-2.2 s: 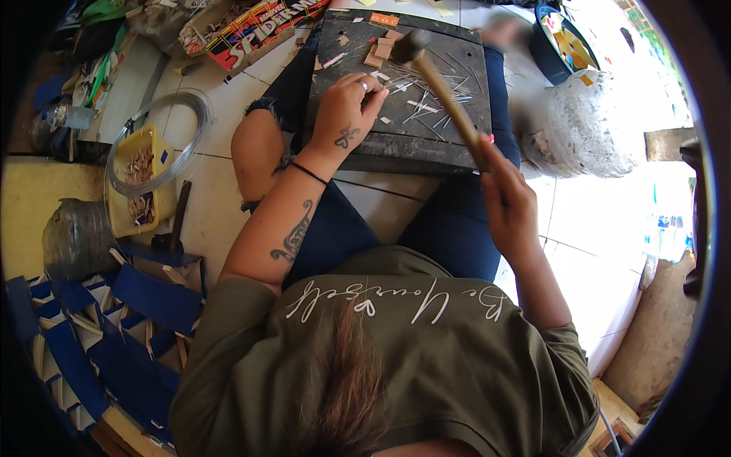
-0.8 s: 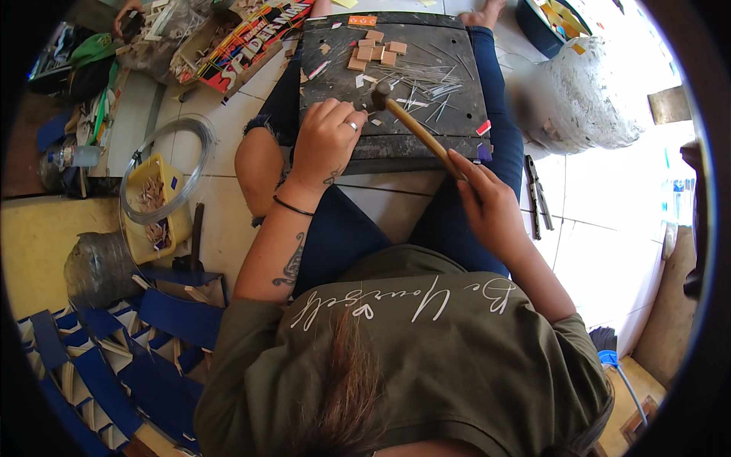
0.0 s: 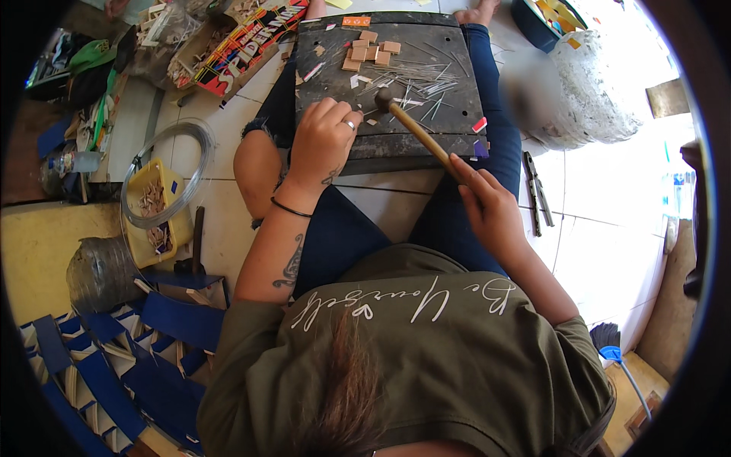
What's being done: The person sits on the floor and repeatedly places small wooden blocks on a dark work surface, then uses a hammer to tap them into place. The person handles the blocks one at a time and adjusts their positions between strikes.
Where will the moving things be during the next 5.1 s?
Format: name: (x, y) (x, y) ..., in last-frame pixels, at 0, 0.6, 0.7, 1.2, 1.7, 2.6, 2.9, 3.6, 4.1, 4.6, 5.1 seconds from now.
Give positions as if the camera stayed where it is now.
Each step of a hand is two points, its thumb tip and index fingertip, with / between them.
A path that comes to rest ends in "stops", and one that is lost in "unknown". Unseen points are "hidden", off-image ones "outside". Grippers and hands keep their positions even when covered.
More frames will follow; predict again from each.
hammer with wooden handle: (419, 134) (459, 90) (458, 90) (436, 96) (428, 110) (426, 40) (409, 51) (400, 42) stops
small wooden block with wire: (358, 115) (369, 97) (373, 94) (375, 95) (376, 95) (302, 90) (158, 172) hidden hidden hidden hidden
small wooden block: (352, 64) (352, 64) (352, 64) (352, 64) (352, 64) (352, 64) (352, 64) (352, 64) (355, 75) (383, 110) (377, 104)
short metal wire: hidden hidden hidden hidden hidden hidden hidden hidden (419, 60) (401, 77) (393, 78)
left hand: (357, 123)/(357, 121) (380, 99)/(377, 88) (382, 96)/(379, 88) (385, 92)/(380, 93) (385, 94)/(380, 95) (288, 84)/(292, 86) (152, 173)/(162, 164) (340, 74)/(330, 58) (364, 81)/(356, 74) (391, 111)/(384, 100) (387, 108)/(384, 97)
right hand: (466, 187)/(456, 152) (497, 161)/(494, 126) (498, 161)/(494, 126) (493, 169)/(486, 130) (489, 171)/(481, 131) (471, 82)/(465, 57) (473, 76)/(476, 48) (415, 77)/(414, 69) (428, 69)/(424, 58) (413, 86)/(410, 81) (402, 86)/(399, 77)

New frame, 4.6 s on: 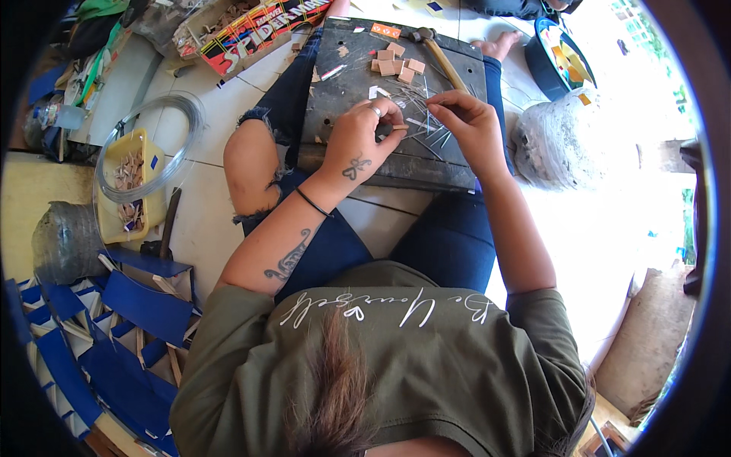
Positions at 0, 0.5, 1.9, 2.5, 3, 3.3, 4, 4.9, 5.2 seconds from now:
hammer with wooden handle: (450, 72) (450, 72) (450, 72) (450, 72) (475, 85) (482, 145) (484, 154) (473, 153) (500, 134)
small wooden block: (397, 128) (394, 121) (397, 127) (396, 119) (390, 124) (388, 125) (389, 123) (389, 125) (373, 125)
short metal wire: (420, 98) (414, 98) (404, 114) (404, 109) (399, 113) (399, 113) (399, 112) (399, 113) (383, 115)
left hand: (402, 130)/(398, 118) (399, 126)/(400, 115) (399, 132)/(393, 121) (404, 121)/(399, 118) (402, 119)/(399, 122) (402, 119)/(399, 122) (403, 119)/(397, 120) (402, 120)/(397, 122) (369, 112)/(365, 112)
right hand: (430, 110)/(428, 104) (421, 109)/(420, 98) (409, 115)/(411, 107) (420, 111)/(427, 96) (494, 129)/(491, 107) (506, 216)/(507, 176) (505, 218)/(506, 180) (500, 213)/(504, 176) (509, 208)/(516, 173)

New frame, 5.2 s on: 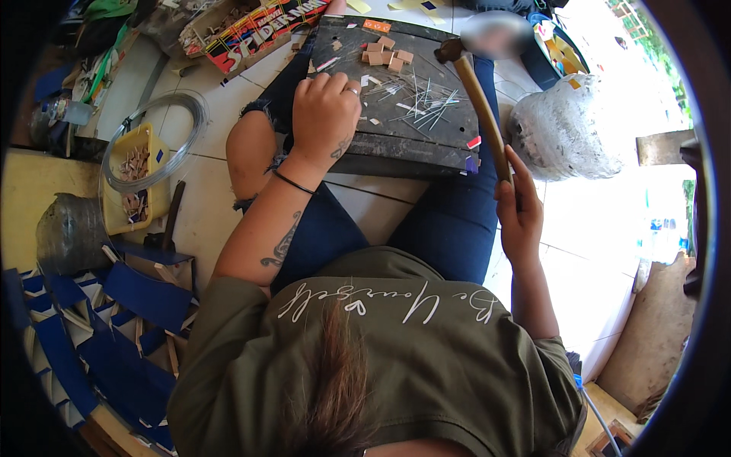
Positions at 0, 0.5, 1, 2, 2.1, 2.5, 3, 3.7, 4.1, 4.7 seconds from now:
hammer with wooden handle: (479, 103) (450, 133) (408, 131) (390, 137) (399, 136) (418, 125) (449, 113) (441, 106) (426, 98) (416, 112)
small wooden block: (365, 110) (342, 112) (343, 110) (342, 124) (342, 123) (345, 122) (349, 118) (364, 92) stops
short metal wire: (375, 102) (350, 106) (356, 105) (349, 116) (352, 114) (356, 111) (364, 100) (376, 87) stops
left hand: (361, 99)/(357, 99) (347, 114)/(344, 106) (350, 111)/(344, 107) (344, 132)/(345, 126) (343, 133)/(346, 127) (343, 130)/(346, 123) (351, 119)/(351, 116) (377, 94)/(369, 95) stops
right hand: (500, 186)/(506, 151) (473, 199)/(477, 167) (443, 200)/(439, 163) (436, 200)/(429, 163) (438, 196)/(432, 159) (453, 190)/(452, 154) (474, 184)/(479, 153) (473, 176)/(475, 142) (474, 177)/(471, 135) (476, 175)/(470, 135)

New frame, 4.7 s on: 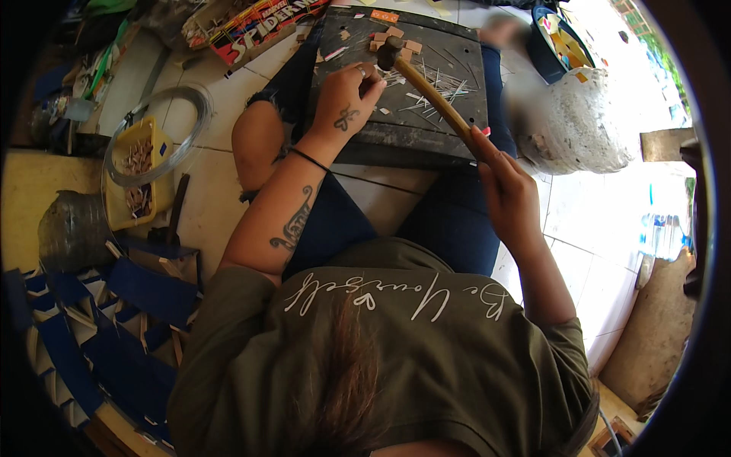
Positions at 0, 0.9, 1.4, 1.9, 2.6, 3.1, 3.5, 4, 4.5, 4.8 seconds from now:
hammer with wooden handle: (434, 99) (464, 51) (450, 40) (441, 44) stops
small wooden block: (370, 85) (338, 80) hidden hidden hidden hidden hidden hidden hidden hidden
small wooden block: (384, 48) (384, 48) (384, 48) (384, 48) (382, 89) (384, 92) (377, 86) (387, 98) stops
short metal wire: hidden hidden hidden hidden (427, 57) (400, 76) (399, 76) (395, 85) stops
left hand: (385, 83)/(375, 85) (353, 77)/(350, 78) (122, 148)/(115, 152) (365, 50)/(360, 31) (389, 95)/(387, 90) (388, 103)/(388, 94) (386, 95)/(389, 83) (388, 103)/(383, 95) (389, 106)/(386, 97) (391, 100)/(387, 90)
right hand: (487, 165)/(482, 125) (489, 101)/(489, 79) (469, 90)/(476, 68) (425, 77)/(433, 77) (436, 70)/(426, 64) (407, 77)/(404, 73) (409, 74)/(409, 72) (404, 87)/(410, 83) (399, 90)/(405, 85) (396, 88)/(402, 84)

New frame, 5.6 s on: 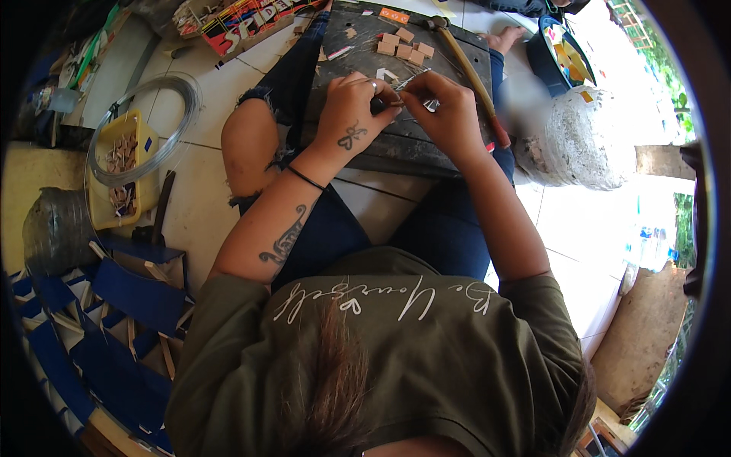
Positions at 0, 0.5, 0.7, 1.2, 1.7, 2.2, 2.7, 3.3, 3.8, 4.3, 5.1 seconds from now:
hammer with wooden handle: (469, 71) (469, 71) (469, 68) (468, 100) (483, 124) (474, 145) (479, 146) (502, 120) (489, 66) stops
small wooden block: (386, 48) (386, 48) (386, 48) (386, 48) (386, 48) (386, 48) (386, 48) (386, 48) (386, 48) (386, 48) (395, 74)
left hand: (397, 108)/(392, 101) (404, 99)/(397, 96) (405, 99)/(395, 100) (404, 97)/(394, 100) (402, 99)/(393, 101) (401, 100)/(391, 101) (402, 99)/(392, 102) (402, 100)/(391, 102) (147, 97)/(147, 98) (208, 65)/(195, 48) (398, 84)/(401, 70)
right hand: (405, 95)/(410, 91) (409, 91)/(419, 81) (463, 88)/(477, 69) (486, 155)/(481, 122) (492, 186)/(490, 143) (489, 186)/(487, 142) (485, 183)/(483, 140) (494, 161)/(493, 122) (485, 96)/(492, 73) (433, 89)/(438, 84) (457, 79)/(453, 72)

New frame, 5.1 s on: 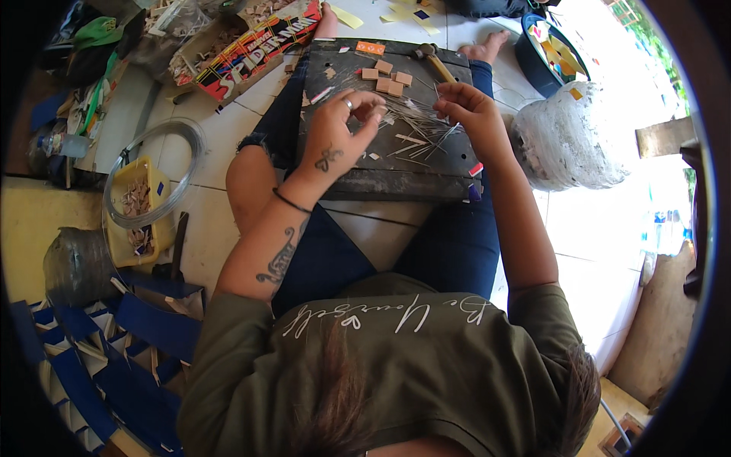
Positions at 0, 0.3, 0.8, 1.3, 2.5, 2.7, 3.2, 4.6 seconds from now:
hammer with wooden handle: (447, 75) (447, 75) (447, 75) (447, 75) (447, 145) (441, 159) (437, 164) (434, 159)
small wooden block: (375, 110) (387, 145) (385, 145) (384, 145) (377, 143) stops
short metal wire: (436, 93) (405, 119) (393, 136) (388, 137) stops
left hand: (380, 118)/(380, 104) (389, 150)/(386, 143) (387, 151)/(383, 146) (387, 150)/(382, 144) (390, 138)/(388, 137) stops
right hand: (438, 102)/(434, 95) (417, 119)/(414, 114) (397, 134)/(403, 126) (394, 135)/(397, 128) (487, 207)/(481, 162) (488, 212)/(480, 165) (486, 211)/(480, 168) (478, 210)/(472, 167)

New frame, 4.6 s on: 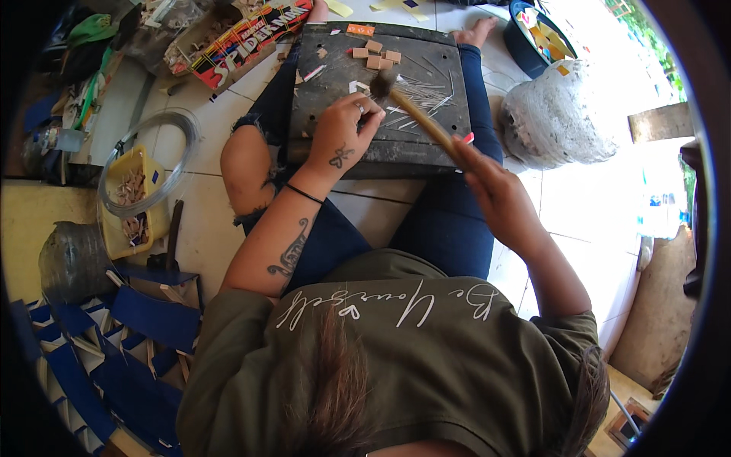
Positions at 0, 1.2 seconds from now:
hammer with wooden handle: (425, 121) (428, 56)
left hand: (382, 114)/(376, 114) (211, 81)/(198, 64)
right hand: (472, 175)/(462, 131) (415, 94)/(417, 87)

